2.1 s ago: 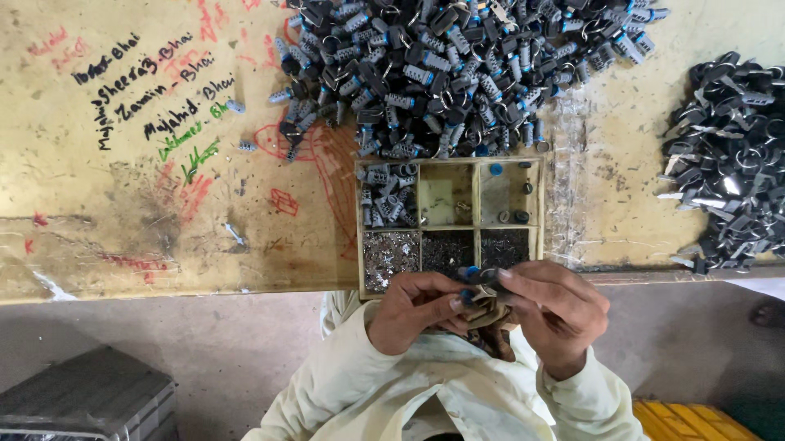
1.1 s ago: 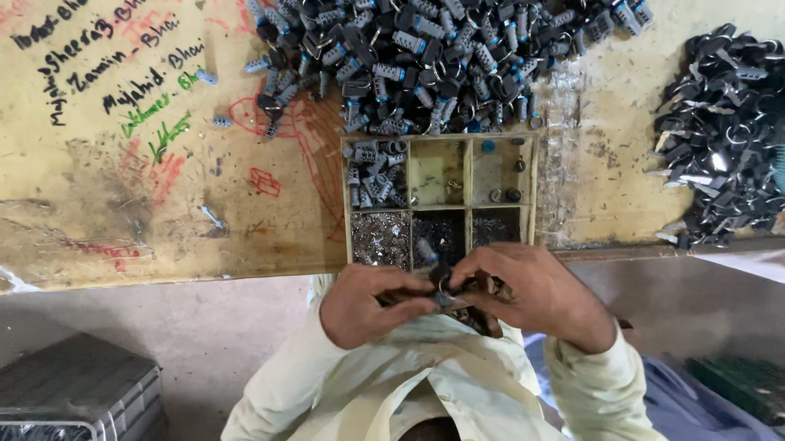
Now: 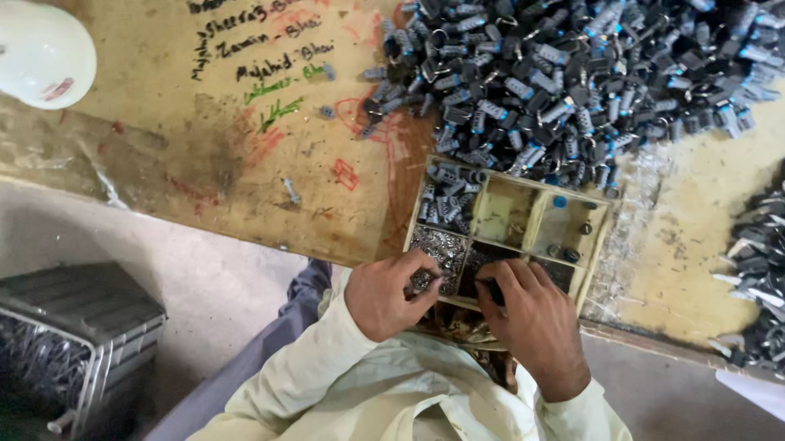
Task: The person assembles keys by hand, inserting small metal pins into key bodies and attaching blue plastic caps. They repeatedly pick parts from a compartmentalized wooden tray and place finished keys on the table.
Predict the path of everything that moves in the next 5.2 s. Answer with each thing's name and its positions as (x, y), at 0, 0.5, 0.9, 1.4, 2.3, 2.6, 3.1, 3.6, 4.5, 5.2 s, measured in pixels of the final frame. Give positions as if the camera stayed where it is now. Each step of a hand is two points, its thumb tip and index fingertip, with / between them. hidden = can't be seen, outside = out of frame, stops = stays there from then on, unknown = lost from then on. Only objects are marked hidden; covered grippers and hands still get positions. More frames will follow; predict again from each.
tiny metal shutter with spring and pin: hidden hidden (461, 295) (481, 294) (486, 300) (486, 306) (491, 313) (495, 310) (498, 300) (508, 283)
left hand: (439, 287)/(432, 273) (470, 283)/(475, 271) (447, 303)/(453, 291) (466, 298)/(474, 287) (477, 304)/(482, 292) (475, 318)/(481, 302) (478, 325)/(484, 307) (484, 325)/(491, 307) (483, 308)/(490, 301) (492, 288)/(509, 289)
right hand: (484, 291)/(490, 277) (469, 299)/(475, 286) (472, 295)/(480, 284) (497, 312)/(523, 285) (489, 311)/(508, 285) (515, 307)/(530, 292) (512, 297)/(521, 280) (519, 293)/(529, 287) (532, 300)/(542, 290) (512, 293)/(525, 290)

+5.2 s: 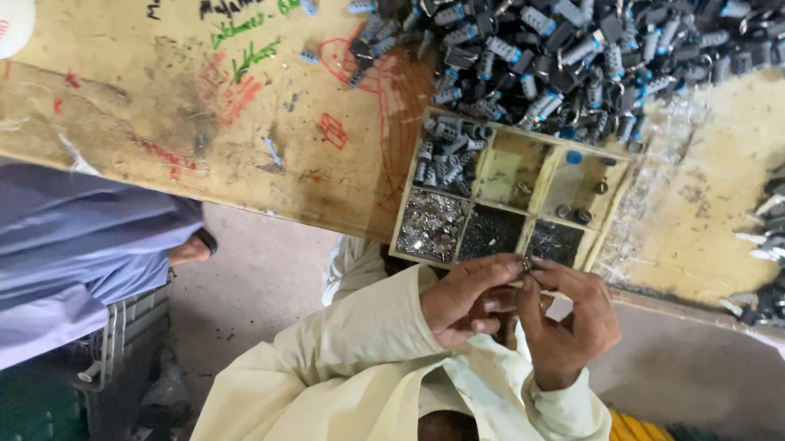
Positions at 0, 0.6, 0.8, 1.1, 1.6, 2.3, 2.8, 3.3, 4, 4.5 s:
grey lock cylinder: hidden hidden hidden hidden hidden hidden (453, 169) (520, 280) (509, 268) (504, 286)
tiny metal shutter with spring and pin: (526, 263) (516, 270) (529, 269) (555, 282) (581, 287) (533, 282) (418, 234) (512, 274) hidden hidden
left hand: (508, 268)/(527, 269) (502, 277)/(512, 267) (518, 275)/(523, 264) (542, 294)/(545, 281) (571, 307)/(567, 280) (527, 282)/(540, 278) (419, 242)/(416, 230) (499, 282)/(497, 270) (497, 280)/(486, 266) (494, 286)/(514, 269)
right hand: (531, 275)/(547, 273) (527, 282)/(538, 278) (541, 283)/(543, 273) (560, 289)/(572, 288) (577, 294)/(588, 297) (549, 289)/(551, 286) (459, 180)/(462, 158) (525, 291)/(539, 274) (521, 285)/(524, 262) (498, 294)/(518, 296)

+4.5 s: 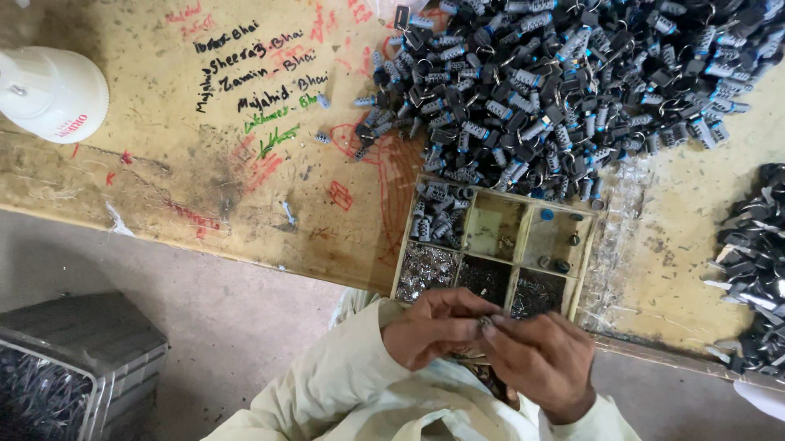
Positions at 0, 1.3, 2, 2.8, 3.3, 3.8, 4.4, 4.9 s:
grey lock cylinder: (485, 323) (503, 314) (528, 309) (560, 349) (556, 320) (550, 314) (532, 321) (500, 325)
blue plastic cap: hidden (515, 303) (539, 310) (571, 346) (574, 319) (558, 314) (538, 323) hidden
black-headed keys on a ring: hidden (733, 361) (733, 361) (733, 361) (733, 361) (709, 294) (568, 326) (517, 325)
left hand: (476, 324)/(493, 309) (486, 329)/(503, 301) (494, 329)/(504, 307) (522, 363)/(530, 346) (517, 329)/(529, 314) (524, 322)/(532, 307) (514, 322)/(526, 313) (489, 325)/(491, 316)
right hand: (481, 333)/(497, 331) (522, 314)/(528, 289) (523, 329)/(527, 314) (539, 368)/(539, 357) (686, 313)/(718, 311) (694, 301)/(717, 288) (565, 330)/(575, 311) (524, 333)/(518, 314)

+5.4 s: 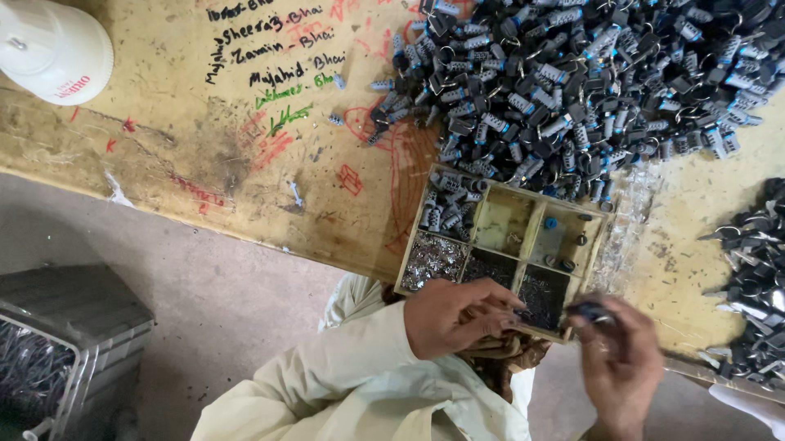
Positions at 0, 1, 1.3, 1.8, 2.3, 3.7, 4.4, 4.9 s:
grey lock cylinder: (579, 311) (639, 277) stops
black-headed keys on a ring: (595, 314) (620, 281) stops
tiny metal shutter with spring and pin: hidden hidden hidden (449, 282) (436, 274) (492, 297) (496, 294) (510, 289)
left hand: (502, 328)/(509, 306) (445, 285)/(441, 276) (439, 289)/(433, 278) (442, 290)/(445, 282) (437, 282)/(436, 269) (480, 296)/(491, 289) (481, 302)/(484, 287) (499, 296)/(506, 291)
right hand: (580, 313)/(602, 291) (483, 294)/(486, 280) (487, 295)/(494, 281) (482, 299)/(488, 285) (478, 297)/(486, 286) (496, 309)/(497, 302) (520, 291)/(536, 283) (526, 294)/(536, 281)

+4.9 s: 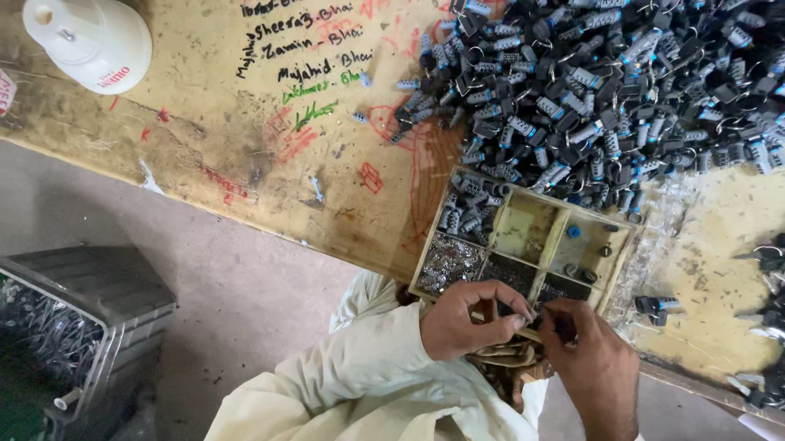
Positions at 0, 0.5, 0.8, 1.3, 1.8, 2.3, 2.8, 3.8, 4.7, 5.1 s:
grey lock cylinder: hidden hidden hidden hidden hidden hidden (490, 242) (520, 340) (510, 320) (529, 323)
blue plastic cap: (573, 230) (573, 230) (573, 230) (573, 230) (573, 230) (573, 230) (573, 230) (573, 230) (573, 230) (583, 292)
tiny metal shutter with spring and pin: (529, 318) (542, 319) (550, 322) (564, 329) (544, 337) (472, 296) (477, 280) (516, 329) hidden hidden
left hand: (516, 326)/(525, 320) (526, 318)/(538, 325) (532, 320)/(544, 320) (553, 348)/(550, 335) (536, 336)/(546, 336) (468, 303)/(466, 293) (471, 286)/(470, 275) (510, 341)/(503, 327) (504, 330)/(519, 316) (519, 341)/(533, 310)
right hand: (545, 322)/(557, 309) (544, 325)/(561, 326) (549, 328)/(567, 329) (565, 347)/(564, 329) (548, 342)/(563, 334) (496, 249)/(500, 236) (494, 249)/(501, 240) (529, 344)/(539, 332) (544, 312)/(557, 305) (583, 304)/(595, 300)

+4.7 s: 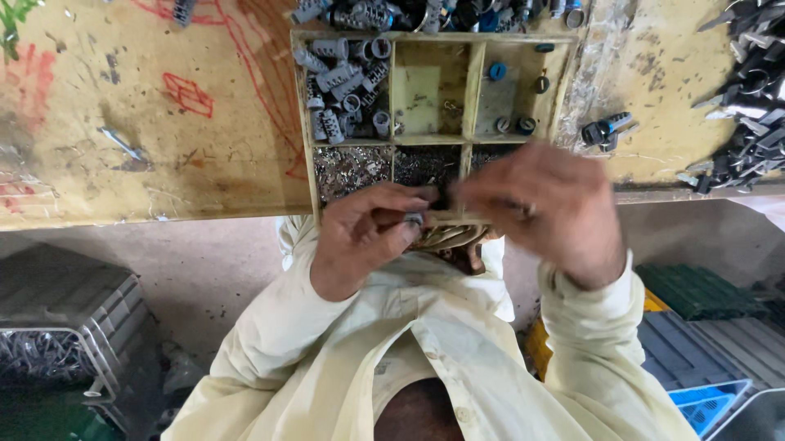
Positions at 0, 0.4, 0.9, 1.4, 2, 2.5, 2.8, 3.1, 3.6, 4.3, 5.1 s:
grey lock cylinder: (622, 120) (622, 120) (622, 120) (622, 120) (622, 120) (622, 120) (622, 120) (622, 120) (577, 132) (471, 184) hidden
blue plastic cap: (610, 125) (610, 125) (610, 125) (610, 125) (610, 125) (610, 125) (610, 125) (610, 125) (569, 142) (475, 191) hidden
black-headed keys on a ring: (596, 134) (596, 134) (596, 134) (596, 134) (596, 134) (596, 134) (596, 134) (596, 134) (561, 177) (481, 217) hidden
grey lock cylinder: (415, 220) (440, 213) (455, 208) (463, 258) (448, 236) (454, 228) (463, 224) (462, 224) (492, 239) (438, 236) hidden
blue plastic cap: (497, 71) (505, 134) (472, 208) (479, 252) (458, 234) (466, 227) (475, 224) (476, 219) (509, 234) hidden hidden
left hand: (410, 236)/(425, 210) (435, 240)/(441, 194) (441, 228)/(454, 192) (457, 267)/(471, 242) (435, 241)/(446, 216) (451, 224)/(445, 213) (459, 230)/(462, 212) (459, 234)/(466, 207) (486, 247)/(502, 219) (435, 251)/(440, 227) (364, 203)/(356, 186)
right hand: (458, 187)/(469, 175) (512, 142)/(526, 132) (485, 213)/(493, 202) (482, 260)/(489, 211) (451, 251)/(465, 218) (441, 239)/(472, 221) (456, 240)/(479, 216) (582, 162)/(611, 127) (570, 209)/(599, 188) (459, 240)/(484, 225) (427, 180)/(425, 151)

